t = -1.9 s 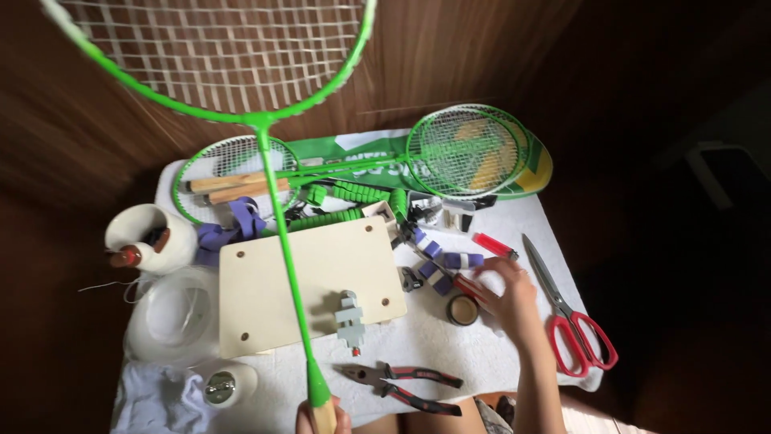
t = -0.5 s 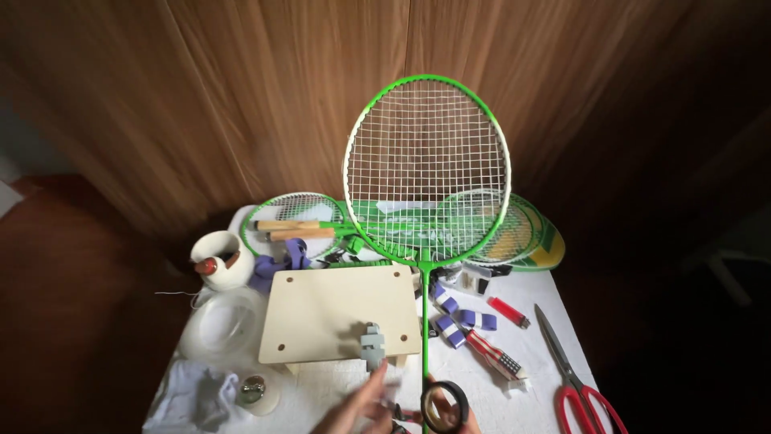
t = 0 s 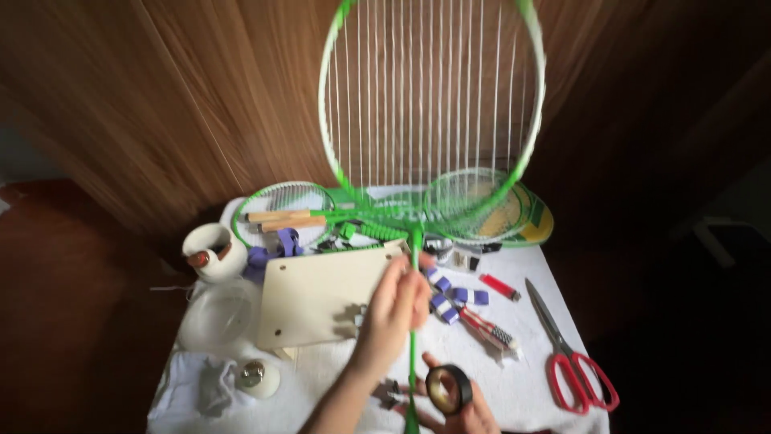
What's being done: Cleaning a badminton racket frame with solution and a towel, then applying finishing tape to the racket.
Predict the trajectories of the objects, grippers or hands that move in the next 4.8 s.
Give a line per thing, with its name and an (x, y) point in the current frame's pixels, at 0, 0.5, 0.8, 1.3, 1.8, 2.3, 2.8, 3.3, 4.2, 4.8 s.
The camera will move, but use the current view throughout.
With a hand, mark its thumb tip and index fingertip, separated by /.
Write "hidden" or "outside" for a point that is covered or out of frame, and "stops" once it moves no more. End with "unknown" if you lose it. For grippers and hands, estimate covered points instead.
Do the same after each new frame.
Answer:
green and white badminton racket: (416, 233) (408, 226) (400, 256) (411, 278) (400, 275) (404, 276) (408, 275) (405, 278) (412, 278) (413, 279)
roll of black tape: (447, 388) (486, 370) (487, 333) (454, 334) (438, 341) (450, 327) (441, 341) (445, 356) (451, 365) (449, 379)
left hand: (413, 276)/(430, 270) (410, 268)/(421, 262) (413, 304)/(398, 282) (429, 338)/(436, 329) (418, 335)/(427, 319) (435, 346)/(426, 322) (448, 360)/(439, 353) (462, 375)/(439, 363) (454, 363)/(444, 370) (428, 351)/(441, 334)
right hand: (468, 386)/(441, 371) (479, 391)/(484, 373) (471, 368)/(493, 331) (451, 367)/(491, 312) (447, 371)/(454, 350) (447, 358)/(449, 342) (452, 380)/(474, 359) (466, 357)/(468, 348) (469, 362)/(476, 353) (498, 345)/(472, 333)

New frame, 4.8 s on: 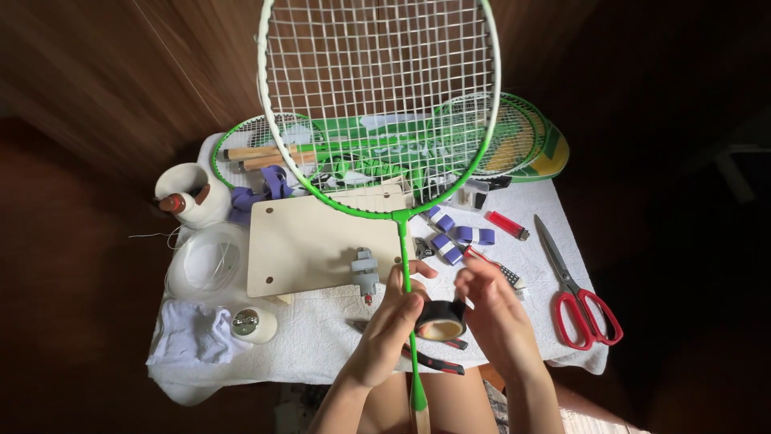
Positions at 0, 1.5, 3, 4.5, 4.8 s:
green and white badminton racket: (401, 218) (427, 229) (462, 238) (458, 242) (455, 241)
roll of black tape: (441, 321) (469, 283) (510, 272) stops
left hand: (418, 295)/(433, 276) (425, 290)/(425, 244) (447, 293)/(465, 258) (442, 272)/(465, 275) (440, 271)/(464, 274)
right hand: (495, 285)/(468, 273) (473, 274)/(476, 248) (470, 266)/(503, 247) (469, 269)/(499, 250) (469, 272)/(498, 251)

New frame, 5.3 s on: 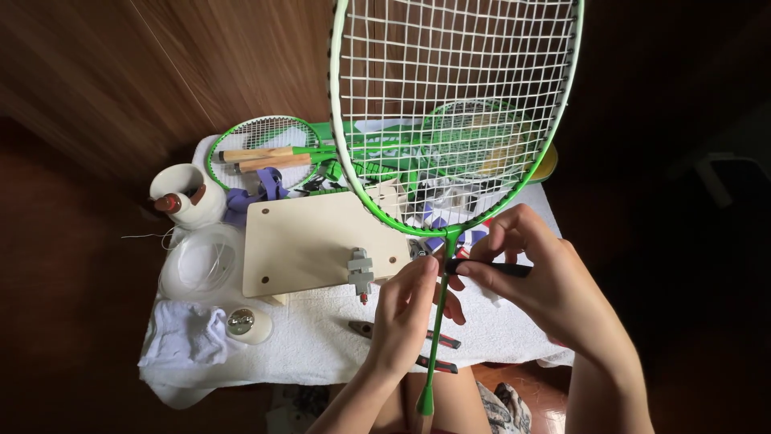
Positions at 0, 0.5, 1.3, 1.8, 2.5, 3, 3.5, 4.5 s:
green and white badminton racket: (453, 234) (455, 236) (454, 242) (449, 241) (438, 235) (434, 242) (428, 251) (422, 247)
roll of black tape: (508, 272) (506, 270) (504, 272) (505, 278) (499, 278) (504, 275) (493, 279) (488, 287)
left hand: (431, 263)/(457, 273) (441, 266)/(464, 270) (437, 266)/(456, 254) (446, 281)/(444, 274) (428, 268)/(440, 269) (431, 274)/(434, 270) (420, 274)/(431, 279) (414, 271)/(427, 271)
right hand: (469, 267)/(500, 250) (468, 264)/(496, 247) (466, 267)/(499, 255) (467, 274)/(503, 262) (461, 288)/(498, 261) (467, 290)/(498, 263) (456, 284)/(497, 248) (455, 297)/(486, 271)

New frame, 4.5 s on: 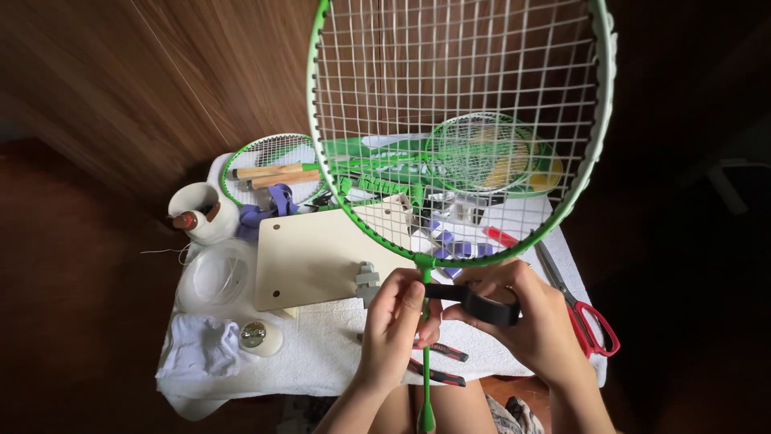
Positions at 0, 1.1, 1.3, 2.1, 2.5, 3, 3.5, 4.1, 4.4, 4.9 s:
roll of black tape: (492, 304) (481, 315) (486, 312) (497, 318) (482, 320) (493, 312) (487, 317) (497, 307) (503, 302) (496, 299)
left hand: (417, 287)/(431, 287) (406, 278)/(430, 279) (409, 278)/(430, 274) (412, 283)/(424, 277) (409, 275)/(432, 266) (404, 276)/(434, 261) (412, 278)/(429, 262) (436, 297)/(435, 253) (435, 296)/(423, 255) (430, 293)/(415, 245)
right hand: (459, 313)/(489, 287) (471, 323)/(497, 313) (475, 319)/(501, 311) (488, 323)/(511, 317) (476, 328)/(499, 317) (488, 321)/(510, 315) (481, 327)/(502, 317) (490, 317)/(509, 308) (497, 309)/(515, 300) (490, 308)/(506, 300)

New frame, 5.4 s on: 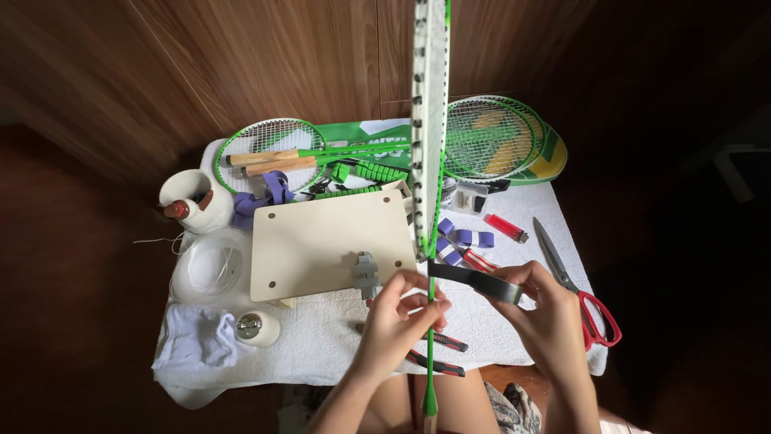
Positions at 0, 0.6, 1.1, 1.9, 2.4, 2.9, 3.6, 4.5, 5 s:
green and white badminton racket: (431, 244) (433, 242) (434, 242) (435, 245) (434, 238) (435, 227) (435, 187) (412, 197) (413, 194)
roll of black tape: (496, 287) (487, 284) (488, 284) (480, 284) (482, 283) (473, 275) (472, 244) (459, 252) (455, 250)
left hand: (446, 307)/(436, 290) (430, 292)/(443, 300) (435, 295)/(445, 289) (431, 294)/(446, 302) (437, 293)/(443, 298) (426, 280)/(440, 301) (420, 245)/(425, 260) (412, 261)/(426, 265) (414, 262)/(427, 271)
right hand: (489, 296)/(504, 288) (483, 292)/(499, 285) (482, 292)/(500, 286) (476, 290)/(492, 281) (478, 291)/(492, 277) (468, 282)/(482, 269) (467, 255)/(481, 238) (462, 261)/(467, 240) (458, 259)/(465, 240)

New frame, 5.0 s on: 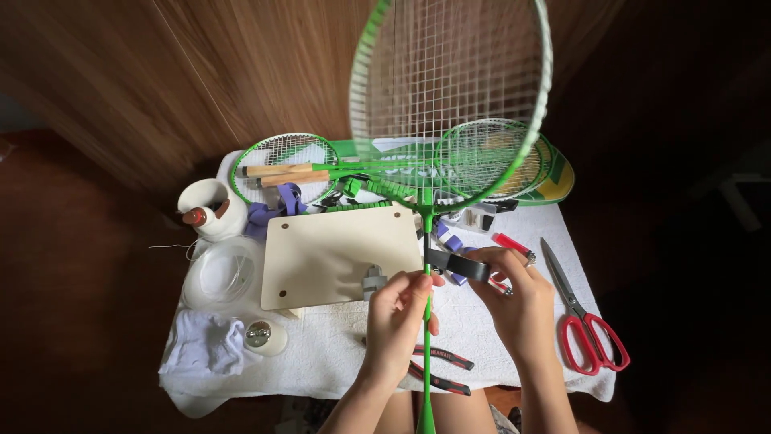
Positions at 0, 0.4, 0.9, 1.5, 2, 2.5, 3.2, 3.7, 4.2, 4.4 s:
green and white badminton racket: (428, 212) (430, 211) (427, 212) (431, 212) (429, 215) (434, 217) (435, 220) (445, 208) (434, 207) (438, 213)
left hand: (427, 278)/(440, 287) (428, 279)/(438, 280) (424, 291)/(441, 303) (433, 298)/(443, 303) (428, 306)/(445, 302) (423, 303)/(444, 308) (427, 309)/(444, 320) (453, 328)/(450, 317) (434, 321)/(452, 310) (430, 326)/(436, 301)
right hand: (470, 276)/(477, 258) (468, 272)/(474, 255) (465, 273)/(469, 255) (468, 270)/(470, 254) (460, 274)/(464, 257) (456, 274)/(458, 257) (457, 276)/(456, 258) (463, 275)/(470, 259) stops

